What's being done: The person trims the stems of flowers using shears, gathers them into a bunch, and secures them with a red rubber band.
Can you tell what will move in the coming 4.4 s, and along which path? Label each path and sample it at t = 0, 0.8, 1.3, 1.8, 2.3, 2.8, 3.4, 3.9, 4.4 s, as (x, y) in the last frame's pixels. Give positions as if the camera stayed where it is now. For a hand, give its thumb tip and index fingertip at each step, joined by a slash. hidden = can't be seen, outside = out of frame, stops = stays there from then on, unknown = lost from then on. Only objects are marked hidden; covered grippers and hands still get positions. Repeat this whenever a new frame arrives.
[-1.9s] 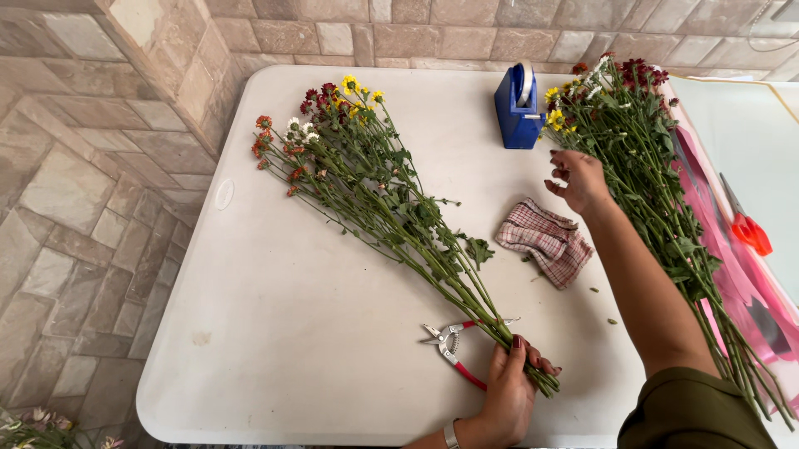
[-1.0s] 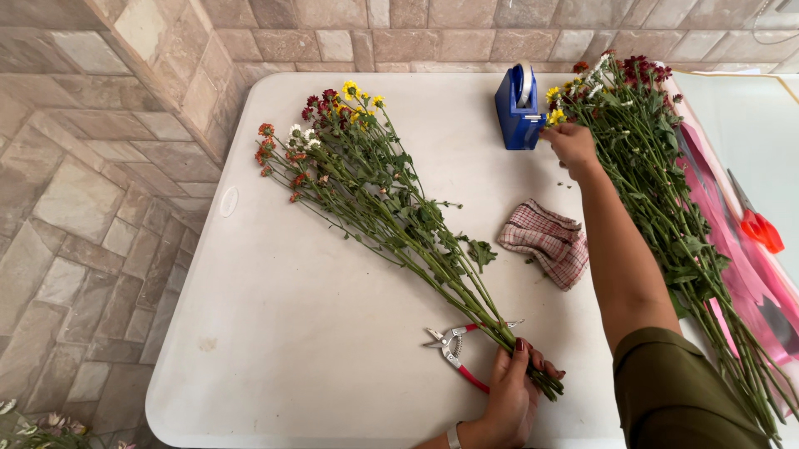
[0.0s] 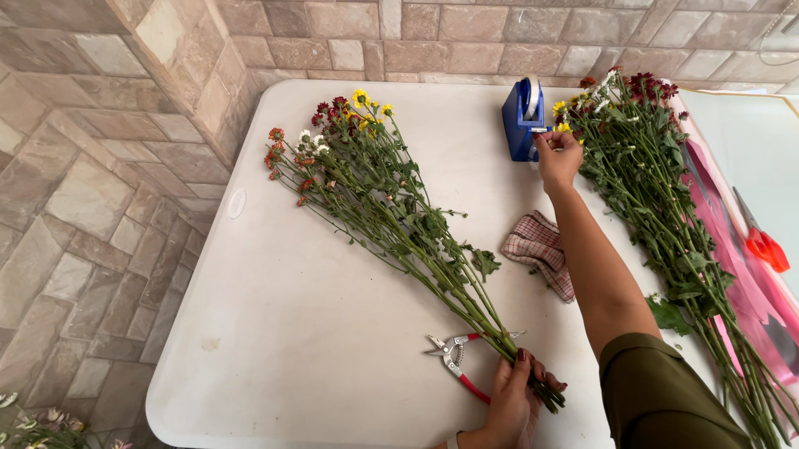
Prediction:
right hand: (538, 136)/(542, 139) (540, 138)/(538, 141) (543, 155)/(545, 151) (527, 163)/(533, 164) (542, 156)/(545, 159) (537, 155)/(540, 160) (536, 138)/(534, 147) (530, 155)/(531, 160) (582, 154)/(534, 187)

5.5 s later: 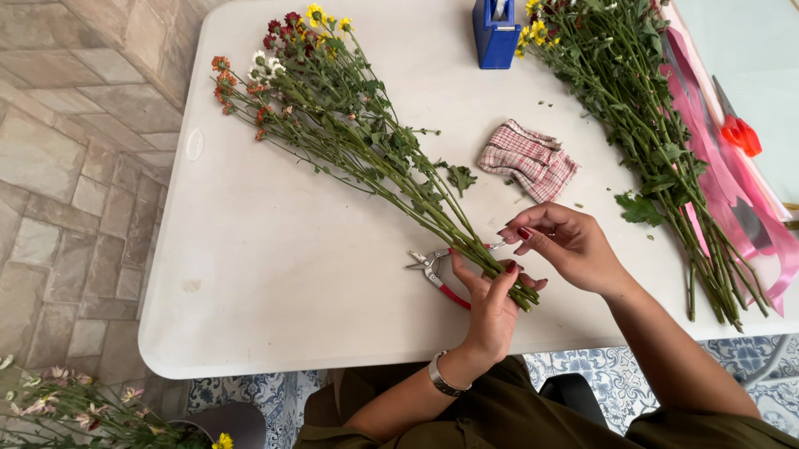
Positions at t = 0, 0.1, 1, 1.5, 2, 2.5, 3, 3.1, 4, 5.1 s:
bunch of mixed flowers: (368, 147) (368, 147) (367, 139) (368, 139) (372, 142) (371, 140) (369, 140) (368, 139) (372, 144) (372, 166)
strip of clear tape: (502, 242) (527, 201) (577, 230) (577, 230) (577, 230) (577, 230) (577, 230) (577, 230) (577, 230) hidden
strip of clear tape: hidden hidden hidden hidden hidden hidden (502, 36) (502, 36) (491, 77) (478, 260)
left hand: (512, 262)/(467, 239) (507, 262)/(463, 243) (510, 264)/(493, 248) (510, 266)/(493, 243) (516, 269)/(487, 235) (511, 266)/(487, 232) (504, 264)/(482, 231) (505, 263)/(482, 232) (504, 261)/(486, 231) (456, 267)/(495, 253)
right hand: (522, 233)/(512, 225) (523, 228)/(513, 222) (555, 151)/(557, 139) (500, 13)/(520, 24) outside/(510, 6) (516, 38)/(516, 41) (501, 37)/(520, 54) (501, 39)/(514, 56) (498, 51)/(501, 68) (469, 262)/(490, 263)

